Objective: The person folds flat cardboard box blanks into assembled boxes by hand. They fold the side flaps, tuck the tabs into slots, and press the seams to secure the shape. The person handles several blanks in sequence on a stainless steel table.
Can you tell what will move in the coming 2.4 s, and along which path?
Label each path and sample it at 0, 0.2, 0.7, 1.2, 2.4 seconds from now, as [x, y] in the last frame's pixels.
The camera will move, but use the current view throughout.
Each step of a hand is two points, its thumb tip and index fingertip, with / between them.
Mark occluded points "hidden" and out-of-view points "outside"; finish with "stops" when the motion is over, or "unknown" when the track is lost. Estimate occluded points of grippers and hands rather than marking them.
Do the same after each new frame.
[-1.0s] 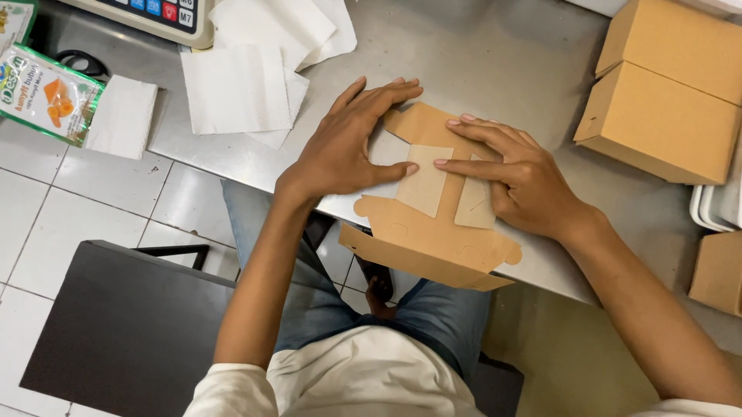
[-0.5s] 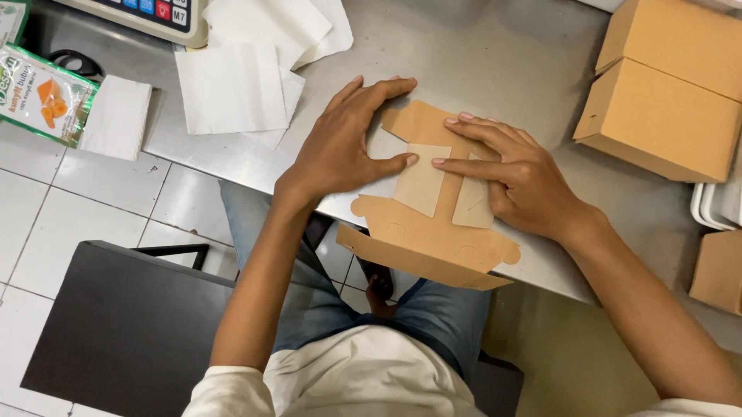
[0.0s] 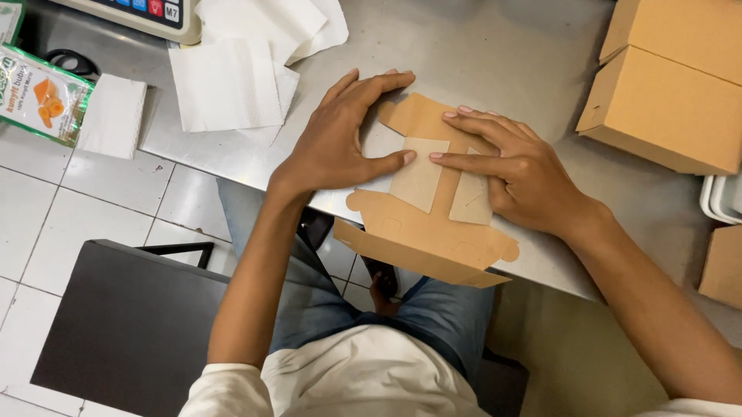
left hand: [414, 156]/[413, 77] [404, 183]/[416, 80] [404, 183]/[417, 81] [410, 163]/[413, 77] [417, 238]/[404, 131]
right hand: [502, 161]/[435, 159] [503, 161]/[438, 160] [501, 161]/[437, 160] [499, 158]/[436, 159] [501, 152]/[451, 141]

